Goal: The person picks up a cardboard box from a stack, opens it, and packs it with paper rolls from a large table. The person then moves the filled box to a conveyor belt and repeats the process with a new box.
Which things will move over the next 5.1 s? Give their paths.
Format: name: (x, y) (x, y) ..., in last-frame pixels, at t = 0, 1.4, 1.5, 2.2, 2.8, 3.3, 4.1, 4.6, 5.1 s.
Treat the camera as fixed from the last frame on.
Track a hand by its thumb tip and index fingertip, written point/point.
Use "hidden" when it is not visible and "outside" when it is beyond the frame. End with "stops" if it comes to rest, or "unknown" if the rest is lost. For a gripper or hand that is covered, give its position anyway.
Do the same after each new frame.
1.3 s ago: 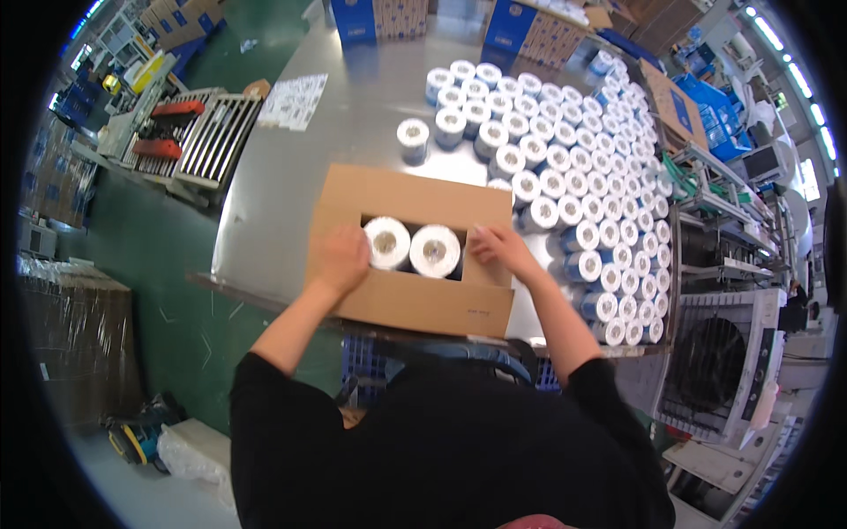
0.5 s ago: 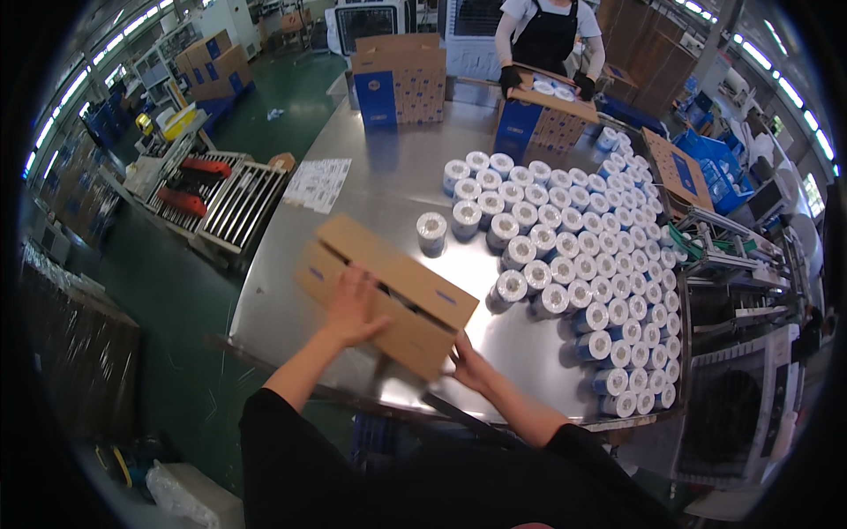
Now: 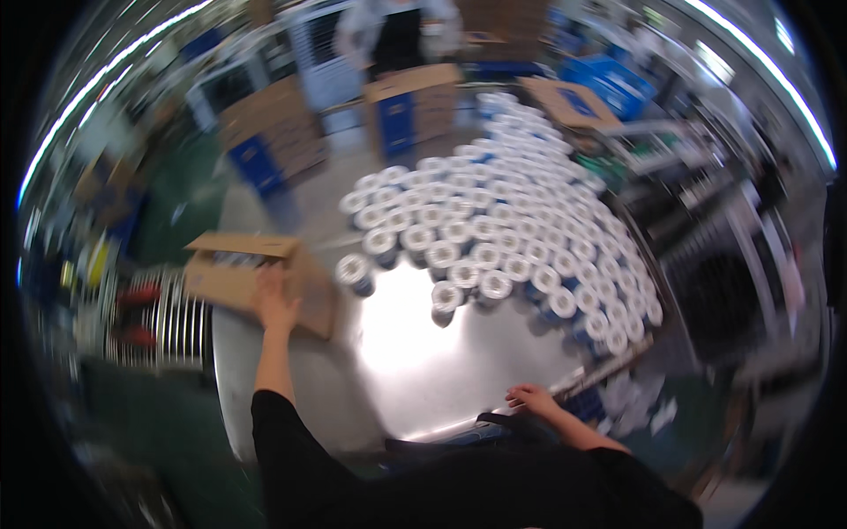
cardboard box with blue print: (258, 280) hidden hidden (231, 265) stops
cardboard box with blue print: hidden outside outside (638, 329) (476, 360) (464, 358) (465, 364) (420, 382) (454, 353)
left hand: (294, 303)/(275, 272) (638, 524)/(645, 507) (639, 519)/(639, 500) (472, 373)/(463, 359) (367, 342)/(351, 312) (342, 321)/(306, 323) (448, 375)/(439, 364) (351, 395)/(338, 363) (337, 405)/(352, 397)
right hand: (505, 389)/(502, 390) outside outside (763, 392)/(762, 383) (547, 340)/(557, 308) (586, 386)/(586, 393) (537, 344)/(557, 297) (507, 337)/(494, 336) (514, 363)/(485, 339)

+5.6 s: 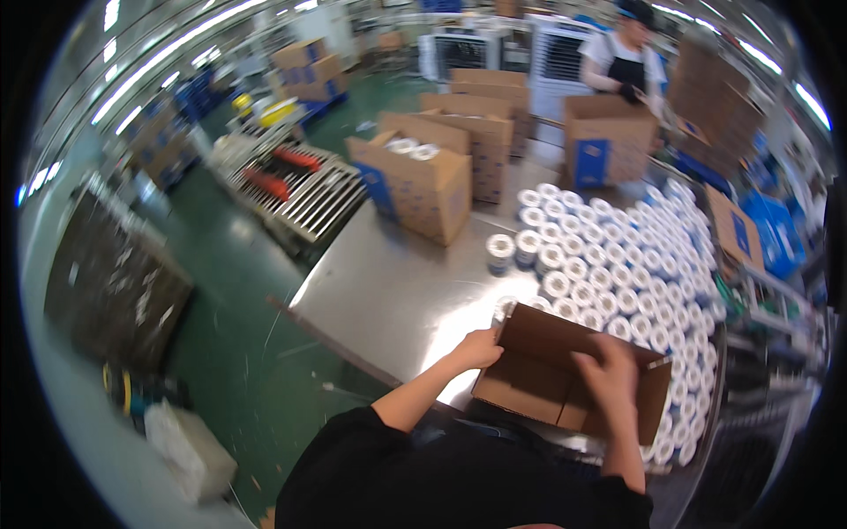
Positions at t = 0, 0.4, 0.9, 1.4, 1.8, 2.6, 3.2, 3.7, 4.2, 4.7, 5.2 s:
cardboard box with blue print: (572, 377) (577, 381) (538, 388) (514, 410) (502, 376) stops
pair of wrapped paper rolls: hidden hidden (544, 306) (544, 306) (523, 308) (528, 304) (464, 366) (462, 352) stops
pair of wrapped paper rolls: hidden hidden hidden (640, 348) (635, 362) (657, 352) (514, 384) (486, 369) stops
pair of wrapped paper rolls: hidden hidden hidden hidden hidden hidden hidden (548, 325) (561, 330) (513, 266) (500, 362)
pair of wrapped paper rolls: hidden hidden hidden hidden hidden hidden hidden (616, 320) (605, 347) (607, 346) (571, 367)
left hand: (498, 347)/(497, 333) (490, 337)/(474, 331) (517, 320)/(506, 277) (537, 332)/(520, 328) (530, 315)/(508, 300) (510, 279)/(513, 283) (462, 376)/(458, 371) (552, 335)/(554, 324) (561, 341)/(564, 331) (513, 257)/(520, 248) (514, 399)/(522, 394)
right hand: (581, 368)/(596, 351) (664, 414)/(677, 404) (607, 417)/(610, 407) (588, 418)/(595, 406) (620, 372)/(636, 364) (658, 364)/(673, 350) (511, 401)/(511, 377) (558, 342)/(557, 336) (597, 354)/(613, 337) (605, 355)/(619, 340) (593, 402)/(591, 366)

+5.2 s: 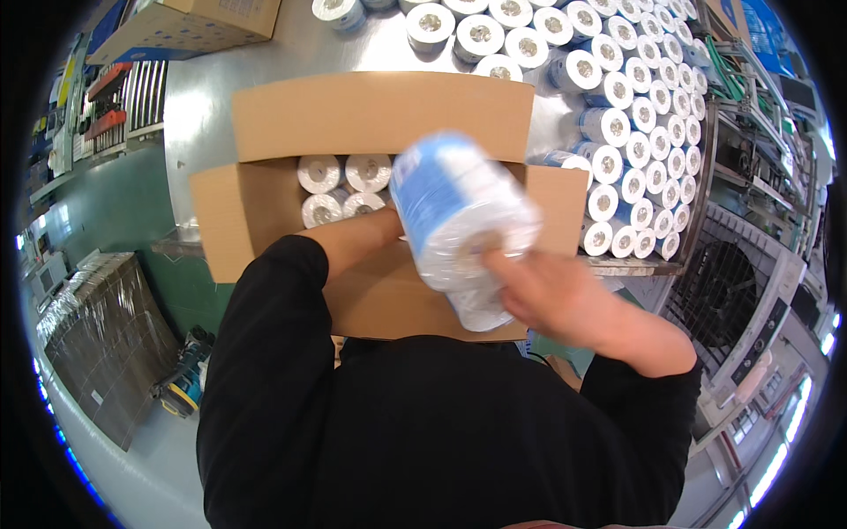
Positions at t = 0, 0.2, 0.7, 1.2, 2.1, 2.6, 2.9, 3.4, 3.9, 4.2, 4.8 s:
pair of wrapped paper rolls: (383, 175) (400, 198) (401, 182) (401, 182) (401, 182) (401, 182) (401, 182) (401, 182) hidden hidden hidden
pair of wrapped paper rolls: (466, 231) (453, 223) (449, 189) (449, 189) (449, 189) (449, 189) (449, 189) (449, 189) hidden hidden hidden
pair of wrapped paper rolls: (454, 30) (454, 30) (447, 31) (443, 40) (287, 197) (277, 193) stops
pair of wrapped paper rolls: (512, 61) (512, 61) (512, 61) (513, 76) (337, 198) (335, 193) stops
pair of wrapped paper rolls: hidden hidden outside outside outside (343, 4) outside (422, 242) (365, 186) (370, 190) (418, 196)
pair of wrapped paper rolls: hidden hidden hidden hidden (586, 167) (586, 167) (586, 185) (589, 196) (430, 237) (428, 194) (476, 205)
left hand: (427, 208)/(435, 194) (402, 208)/(407, 195) (455, 43)/(439, 19) (459, 36)/(441, 28) (302, 184)/(306, 173) outside outside (375, 218)/(378, 203) (376, 201)/(388, 186) (371, 214)/(382, 196) (533, 63)/(544, 42)
right hand: (520, 280)/(503, 232) (469, 253)/(464, 209) (513, 84)/(539, 64) (511, 88)/(527, 63) (343, 216)/(343, 179) (561, 197)/(570, 191) (569, 192)/(597, 209) (594, 206)/(612, 209) (474, 279)/(466, 224) (430, 214)/(432, 178) (604, 241)/(623, 237)

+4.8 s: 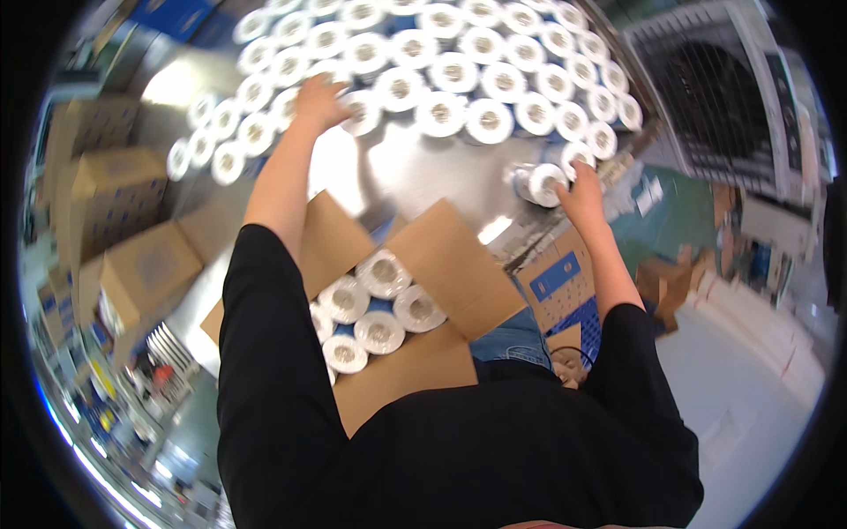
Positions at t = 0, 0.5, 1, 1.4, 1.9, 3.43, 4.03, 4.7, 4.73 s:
cardboard box with blue print: (377, 311) (377, 311) (377, 311) (377, 311) (377, 311) (377, 311) (377, 311) (316, 312) (316, 309)
pair of wrapped paper rolls: (341, 97) (304, 97) (283, 387) stops
pair of wrapped paper rolls: (559, 173) (555, 169) (366, 342) (310, 363) stops
pair of wrapped paper rolls: hidden hidden (216, 191) (216, 191) (248, 150) (331, 370) stops
pair of wrapped paper rolls: hidden hidden hidden hidden (516, 129) (394, 314) (394, 304) (379, 304) (379, 304)
left hand: (352, 114)/(344, 87) (280, 108)/(274, 94) (300, 400)/(287, 381) (250, 337)/(248, 327) (264, 136)/(244, 148) (352, 318)/(344, 289) (378, 288)/(364, 255) (256, 399)/(241, 401) (264, 403)/(252, 403)
right hand: (555, 184)/(570, 162) (545, 176)/(570, 157) (434, 350)/(384, 321) (332, 376)/(306, 358) (514, 173)/(533, 138) (417, 325)/(381, 282) (438, 324)/(427, 298) (415, 233)/(441, 226) (388, 247)/(411, 244)

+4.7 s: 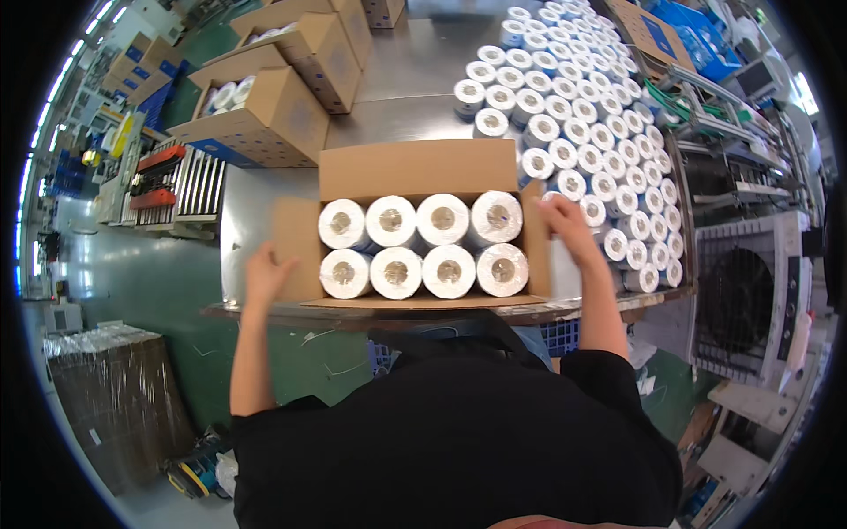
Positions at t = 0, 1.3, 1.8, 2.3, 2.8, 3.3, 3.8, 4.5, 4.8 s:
cardboard box with blue print: (421, 231) (271, 206) (275, 135) (266, 147) (257, 160) (248, 172) stops
cardboard box with blue print: hidden hidden hidden (455, 509) (483, 520) (685, 376) (475, 248) (447, 206) (477, 224)
left hand: (299, 259)/(282, 252) (329, 222)/(303, 190) (358, 175)/(353, 138) (588, 441)/(597, 447) (584, 485)/(598, 465) (582, 274)/(572, 278) (363, 195)/(333, 159) (336, 141)/(323, 146) (436, 294)/(419, 281)
right hand: (529, 214)/(537, 227) (412, 265)/(408, 261) (623, 502)/(621, 506) outside outside (639, 512)/(639, 503) (565, 249)/(584, 244) (579, 293)/(575, 304) (526, 249)/(515, 252)

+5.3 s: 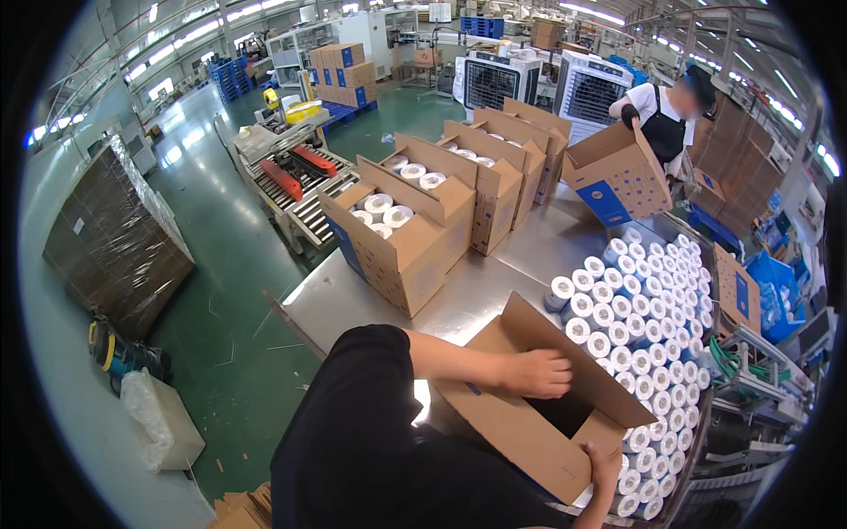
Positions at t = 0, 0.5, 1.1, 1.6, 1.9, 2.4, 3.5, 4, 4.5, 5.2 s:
cardboard box with blue print: (543, 397) (491, 395) (578, 430) (545, 416) (537, 426) (508, 441) (489, 438) stops
pair of wrapped paper rolls: hidden hidden hidden hidden hidden (599, 396) (559, 388) (572, 304) (443, 391) (533, 366)
pair of wrapped paper rolls: hidden hidden hidden hidden hidden hidden (590, 454) (637, 453) (502, 426) (546, 383)
left hand: (559, 390)/(558, 379) (467, 349)/(484, 322) (464, 404)/(469, 396) (488, 350)/(474, 352) (475, 352)/(462, 340) (533, 367)/(543, 332) (547, 401)/(556, 392) (559, 287)/(558, 287) (434, 403)/(438, 394) (561, 327)/(569, 313)
right hand: (592, 444)/(612, 432) (541, 443)/(538, 443) (563, 414)/(572, 391) (600, 449)/(640, 431) (610, 494)/(623, 490) (563, 482)/(580, 467) (581, 473)/(595, 447) (629, 477)/(647, 462) (503, 443)/(506, 418) (568, 399)/(567, 393)

